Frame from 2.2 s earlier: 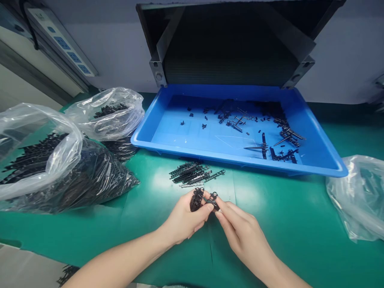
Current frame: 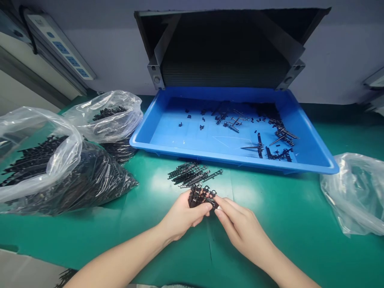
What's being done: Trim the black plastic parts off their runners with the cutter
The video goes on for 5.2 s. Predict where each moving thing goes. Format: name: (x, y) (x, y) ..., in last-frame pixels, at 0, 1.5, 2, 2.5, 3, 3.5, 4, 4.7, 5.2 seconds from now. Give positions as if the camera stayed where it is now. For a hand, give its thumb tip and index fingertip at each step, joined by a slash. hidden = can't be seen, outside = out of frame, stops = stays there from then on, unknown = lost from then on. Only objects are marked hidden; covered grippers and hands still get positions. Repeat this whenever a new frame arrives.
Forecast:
white-handled cutter: (218, 209) (233, 204) (240, 214) (220, 208) (219, 208) (216, 207) (229, 206) (241, 208) (226, 203)
bundle of black plastic parts: (197, 196) (181, 180) (204, 204) (196, 194) (198, 197) (196, 196) (182, 178) (202, 210) (195, 192)
left hand: (212, 203)/(206, 207) (191, 185)/(189, 186) (219, 216)/(216, 210) (213, 202)/(211, 201) (213, 204)/(211, 204) (211, 201)/(208, 202) (189, 178)/(188, 173) (207, 205)/(205, 205) (212, 205)/(208, 199)
right hand: (218, 210)/(205, 197) (221, 200)/(214, 193) (219, 198)/(222, 207) (219, 209)/(209, 195) (219, 210)/(208, 198) (216, 208)/(205, 196) (219, 201)/(215, 191) (221, 192)/(218, 199) (221, 203)/(212, 190)

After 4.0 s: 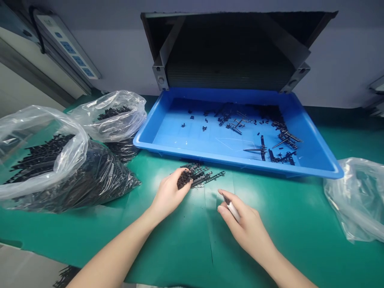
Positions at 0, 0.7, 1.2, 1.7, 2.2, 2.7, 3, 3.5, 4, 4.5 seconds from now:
white-handled cutter: (232, 210) (244, 213) (229, 207) (220, 211) (220, 211) (221, 207) (221, 208) (218, 211) stops
bundle of black plastic parts: (184, 179) (204, 213) (197, 195) (198, 198) (198, 199) (192, 186) (197, 194) (199, 197) stops
left hand: (191, 180)/(190, 175) (210, 208)/(208, 208) (215, 209)/(211, 202) (215, 209)/(211, 204) (216, 206)/(209, 205) (203, 189)/(197, 184) (215, 204)/(207, 208) (217, 206)/(208, 205) (215, 205)/(207, 203) (213, 205)/(206, 204)
right hand: (222, 205)/(217, 194) (224, 196)/(221, 202) (223, 207)/(214, 193) (219, 213)/(207, 201) (218, 214)/(207, 198) (219, 208)/(211, 194) (219, 211)/(209, 195) (217, 214)/(208, 197) stops

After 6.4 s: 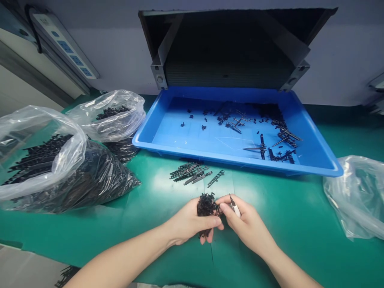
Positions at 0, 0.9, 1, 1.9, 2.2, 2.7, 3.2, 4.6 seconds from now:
white-handled cutter: (236, 210) (219, 209) (220, 209) (217, 206) (221, 202) (234, 208) (246, 213) (219, 212)
bundle of black plastic parts: (206, 207) (198, 196) (198, 196) (196, 196) (197, 195) (194, 185) (197, 196) (200, 197)
black plastic strip with ring: hidden hidden hidden hidden hidden hidden (219, 211) (213, 204)
left hand: (223, 216)/(219, 220) (215, 205)/(211, 205) (214, 205)/(211, 206) (211, 203)/(205, 208) (211, 201)/(207, 206) (187, 190)/(191, 183) (213, 207)/(204, 205) (216, 209)/(214, 205)
right hand: (221, 202)/(216, 207) (221, 211)/(208, 200) (221, 211)/(209, 200) (218, 210)/(209, 196) (223, 207)/(214, 195) (223, 202)/(217, 196) (227, 195)/(227, 204) (220, 214)/(209, 201)

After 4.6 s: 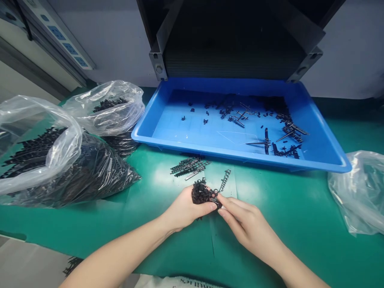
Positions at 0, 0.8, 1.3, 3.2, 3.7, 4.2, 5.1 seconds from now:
white-handled cutter: (221, 207) (220, 207) (218, 204) (235, 194) (230, 189) (248, 202) (246, 202)
black plastic strip with ring: (224, 180) (224, 180) (224, 180) (224, 180) (225, 180) (224, 191) (219, 213)
small pile of black plastic strips: (190, 166) (190, 166) (190, 166) (190, 166) (200, 172) (193, 177) (193, 177)
right hand: (222, 209)/(211, 196) (222, 210)/(210, 197) (221, 208)/(211, 193) (228, 189)/(222, 185) (227, 187)/(224, 186) (228, 192)/(228, 198) (228, 196)/(228, 204)

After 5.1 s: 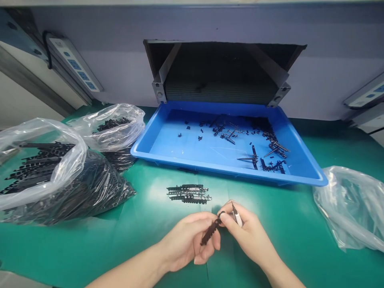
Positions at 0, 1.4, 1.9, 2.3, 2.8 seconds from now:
white-handled cutter: (238, 218) (216, 220) (217, 221) (218, 221) (216, 210)
black plastic strip with ring: (212, 230) (209, 212) (209, 213) (210, 213) (204, 200)
left hand: (215, 217)/(219, 228) (213, 212)/(210, 214) (212, 214)/(211, 214) (212, 215)/(211, 217) (198, 201)/(199, 203)
right hand: (220, 211)/(221, 221) (218, 224)/(206, 207) (219, 223)/(206, 206) (219, 224)/(206, 212) (219, 218)/(210, 202)

